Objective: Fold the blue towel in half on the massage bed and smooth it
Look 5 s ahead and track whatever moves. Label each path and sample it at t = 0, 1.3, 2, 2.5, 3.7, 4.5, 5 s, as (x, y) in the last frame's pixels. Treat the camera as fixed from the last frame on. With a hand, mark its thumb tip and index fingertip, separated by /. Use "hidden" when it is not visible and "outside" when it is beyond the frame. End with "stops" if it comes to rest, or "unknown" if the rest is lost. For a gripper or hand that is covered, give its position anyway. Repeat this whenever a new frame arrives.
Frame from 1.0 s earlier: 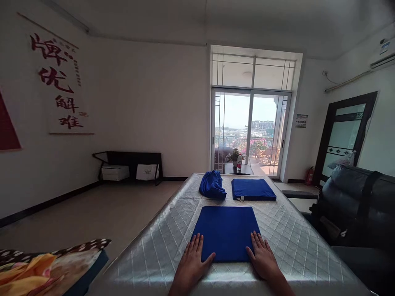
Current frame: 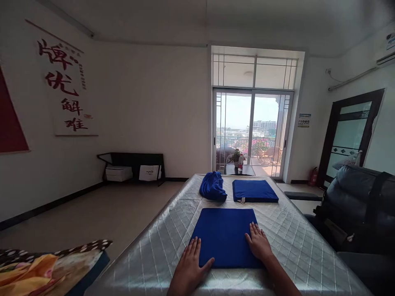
left hand: (212, 257)/(199, 239) (230, 231)/(224, 223) (212, 231)/(207, 222) (212, 230)/(203, 222) (207, 230)/(199, 222) (237, 224)/(234, 216) (216, 219)/(208, 213)
right hand: (246, 234)/(250, 225) (248, 234)/(250, 224) (247, 235)/(250, 225) (246, 235)/(250, 225) (247, 222)/(248, 215) stops

